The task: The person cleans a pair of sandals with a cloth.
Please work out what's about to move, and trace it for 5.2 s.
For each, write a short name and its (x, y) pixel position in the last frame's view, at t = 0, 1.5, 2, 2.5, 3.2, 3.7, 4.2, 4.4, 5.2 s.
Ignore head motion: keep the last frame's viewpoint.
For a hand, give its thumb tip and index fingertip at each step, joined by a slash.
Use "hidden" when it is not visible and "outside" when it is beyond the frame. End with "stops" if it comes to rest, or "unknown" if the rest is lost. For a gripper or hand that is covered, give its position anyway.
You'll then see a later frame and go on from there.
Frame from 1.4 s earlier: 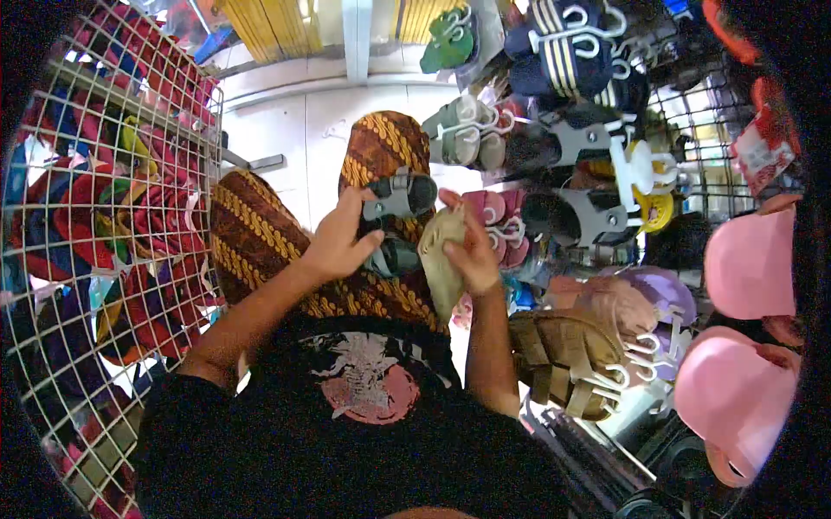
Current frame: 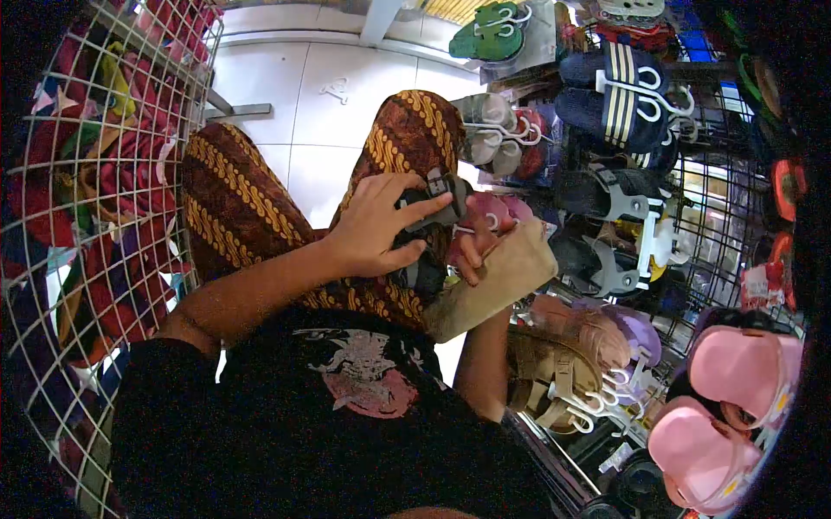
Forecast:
pair of small black and grey sandals: (428, 223) (392, 212) (389, 224) (395, 214) (393, 215) (396, 207) (400, 213) (390, 197) (411, 220)
folded beige cloth: (496, 278) (433, 158) (431, 161) (444, 163) (443, 265) (411, 263) (467, 260) (412, 284) (411, 273)
left hand: (420, 245)/(446, 197) (372, 221)/(383, 182) (375, 227)/(399, 176) (372, 222)/(400, 177) (394, 248)/(409, 183) (386, 241)/(411, 178) (389, 228)/(408, 177) (392, 225)/(408, 191) (372, 293)/(413, 244)
right hand: (529, 235)/(501, 206) (408, 156)/(451, 152) (405, 169)/(448, 149) (418, 157)/(447, 146) (424, 271)/(467, 251) (397, 280)/(436, 263) (458, 242)/(492, 235) (403, 274)/(424, 249) (404, 267)/(425, 249)

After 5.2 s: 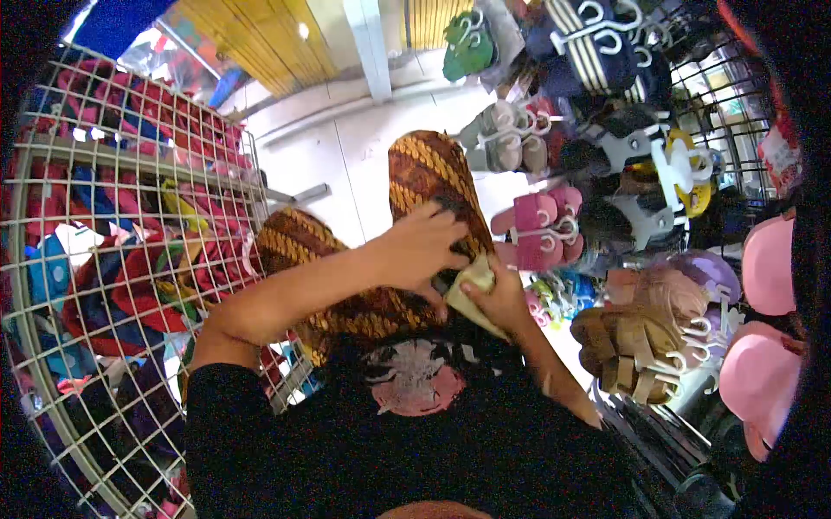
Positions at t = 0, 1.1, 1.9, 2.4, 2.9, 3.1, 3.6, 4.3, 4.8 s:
pair of small black and grey sandals: (449, 244) (441, 296) (365, 171) (347, 143) (328, 152) (320, 162) (297, 185) (296, 161) (291, 164)
folded beige cloth: (473, 288) (483, 287) (494, 276) (457, 269) (474, 274) (475, 245) (357, 180) (346, 165) (341, 167)
left hand: (436, 313)/(459, 263) (438, 315)/(437, 275) (353, 164)/(362, 175) (317, 137)/(340, 134) (307, 139)/(324, 139) (294, 150)/(312, 145) (282, 172)/(292, 168) (281, 151)/(287, 158) (270, 155)/(281, 159)
right hand: (464, 285)/(480, 264) (471, 276)/(480, 256) (479, 258)/(489, 254) (437, 239)/(467, 243) (463, 231)/(476, 242) (462, 198)/(466, 204) (325, 151)/(362, 160) (318, 141)/(350, 155) (314, 144)/(345, 158)

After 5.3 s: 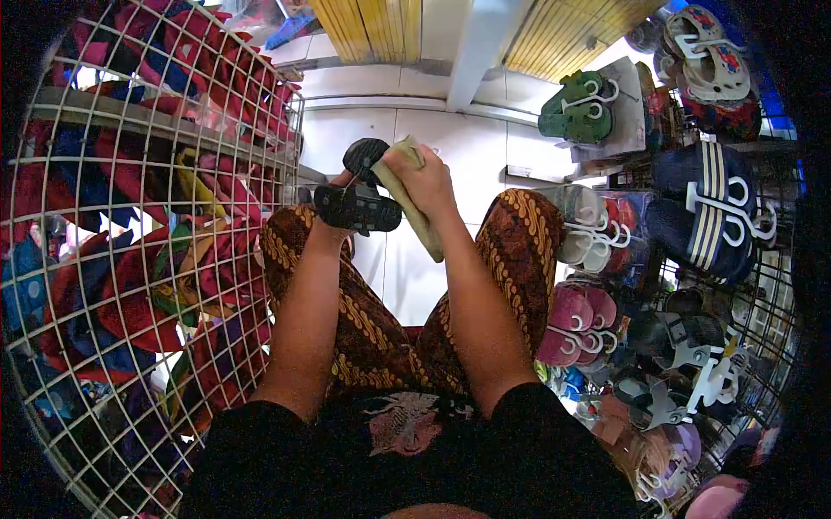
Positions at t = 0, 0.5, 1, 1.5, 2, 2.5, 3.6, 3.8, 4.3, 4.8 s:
pair of small black and grey sandals: (360, 192) (385, 195) (375, 184) (375, 187) (371, 183) (382, 178) (359, 165) (357, 168) (377, 188) (373, 186)
folded beige cloth: (406, 191) (416, 183) (416, 169) (408, 163) (421, 174) (417, 182) (420, 180) (421, 188) (414, 205) (423, 192)
left hand: (351, 177)/(368, 163) (370, 172)/(391, 176) (333, 157)/(380, 151) (343, 159)/(374, 157) (344, 158)/(376, 149) (368, 155)/(383, 157) (352, 155)/(374, 143) (355, 154)/(370, 143) (359, 156)/(385, 160) (370, 171)/(385, 171)
right hand: (385, 159)/(402, 160) (395, 160)/(432, 151) (391, 157)/(427, 153) (388, 154)/(417, 149) (407, 151)/(432, 163) (412, 137)/(429, 155) (412, 138)/(435, 154) (422, 133)/(432, 150) (410, 144)/(406, 160) (416, 140)/(432, 154)

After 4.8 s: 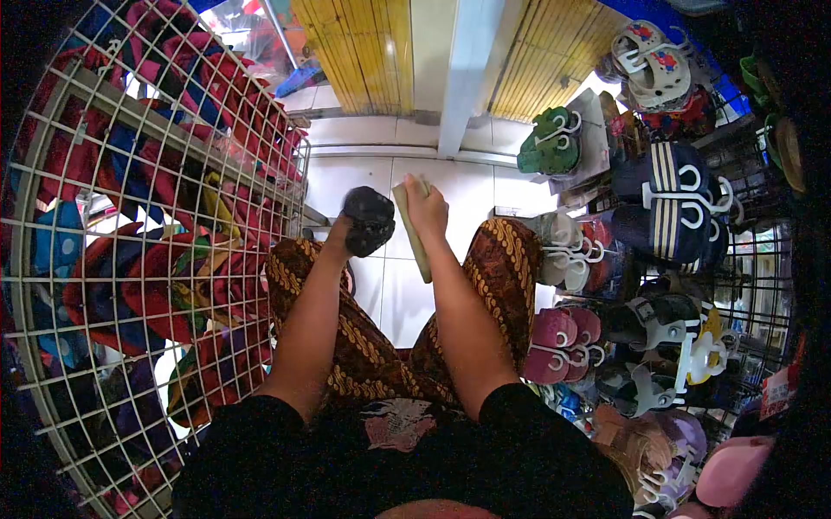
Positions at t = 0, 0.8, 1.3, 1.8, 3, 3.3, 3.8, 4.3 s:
pair of small black and grey sandals: (369, 219) (370, 215) (378, 222) (374, 220) (368, 189) stops
left hand: (366, 206)/(379, 207) (376, 227)/(367, 214) (382, 237)/(378, 223) (380, 229)/(372, 218) (351, 185)/(365, 175) (357, 186)/(370, 178) (360, 192)/(372, 189) (350, 187)/(366, 188)
right hand: (404, 177)/(419, 191) (383, 214)/(402, 197) (395, 208)/(406, 196) (391, 208)/(406, 188) (394, 188)/(411, 178) (395, 202)/(411, 193) (394, 206)/(411, 203) (398, 200)/(410, 198)

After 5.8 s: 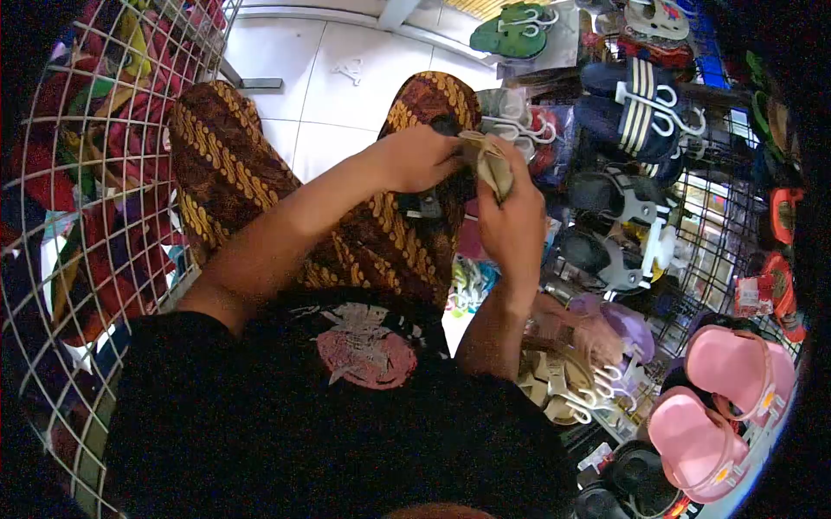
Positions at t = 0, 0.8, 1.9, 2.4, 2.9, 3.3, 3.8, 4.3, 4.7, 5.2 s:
pair of small black and grey sandals: (431, 175) (452, 176) (493, 160) (434, 128) (447, 118) (438, 137) (455, 142) (457, 145) (458, 150) (459, 153)
folded beige cloth: (491, 167) (438, 233) (457, 240) (444, 225) (437, 219) (455, 224) (489, 215) (480, 217) (494, 226) (468, 223)
left hand: (461, 165)/(450, 160) (467, 184)/(452, 169) (500, 129)/(487, 146) (422, 83)/(448, 103) (403, 91)/(435, 104) (446, 145)/(452, 124) (454, 196)/(456, 131) (457, 179)/(454, 143) (453, 197)/(459, 140) (452, 194)/(461, 142)
right hand: (487, 173)/(495, 140) (419, 257)/(455, 213) (442, 260)/(480, 225) (435, 251)/(465, 214) (428, 245)/(458, 205) (439, 233)/(469, 207) (468, 219)/(504, 197) (463, 230)/(496, 203) (477, 234)/(509, 212) (459, 250)/(494, 208)

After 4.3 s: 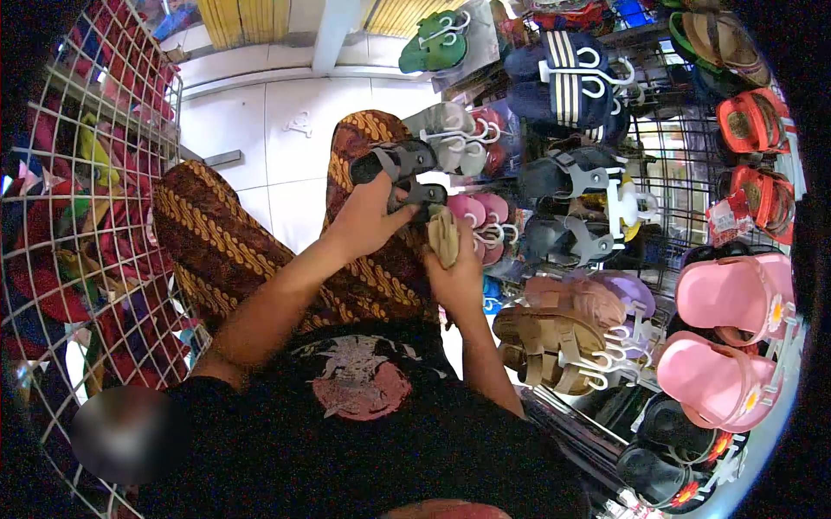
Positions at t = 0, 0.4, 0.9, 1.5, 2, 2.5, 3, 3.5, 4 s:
pair of small black and grey sandals: (403, 178) (405, 182) (407, 184) (403, 181) (384, 240) (400, 235) (401, 239) (386, 223) (365, 218)
folded beige cloth: (443, 235) (460, 238) (433, 244) (439, 239) (456, 261) (447, 255) (443, 252) (434, 258) (410, 213)
left hand: (411, 208)/(400, 177) (412, 226)/(404, 173) (411, 223)/(407, 173) (408, 218)/(407, 169) (391, 244)/(398, 229) (406, 246)/(390, 232) (410, 246)/(393, 237) (378, 223)/(373, 189) (358, 202)/(372, 189)
right hand: (431, 252)/(454, 218) (446, 251)/(470, 222) (434, 270)/(453, 223) (435, 263)/(452, 217) (445, 286)/(443, 248) (438, 269)/(451, 249) (431, 259)/(449, 249) (422, 263)/(443, 249) (427, 226)/(427, 196)

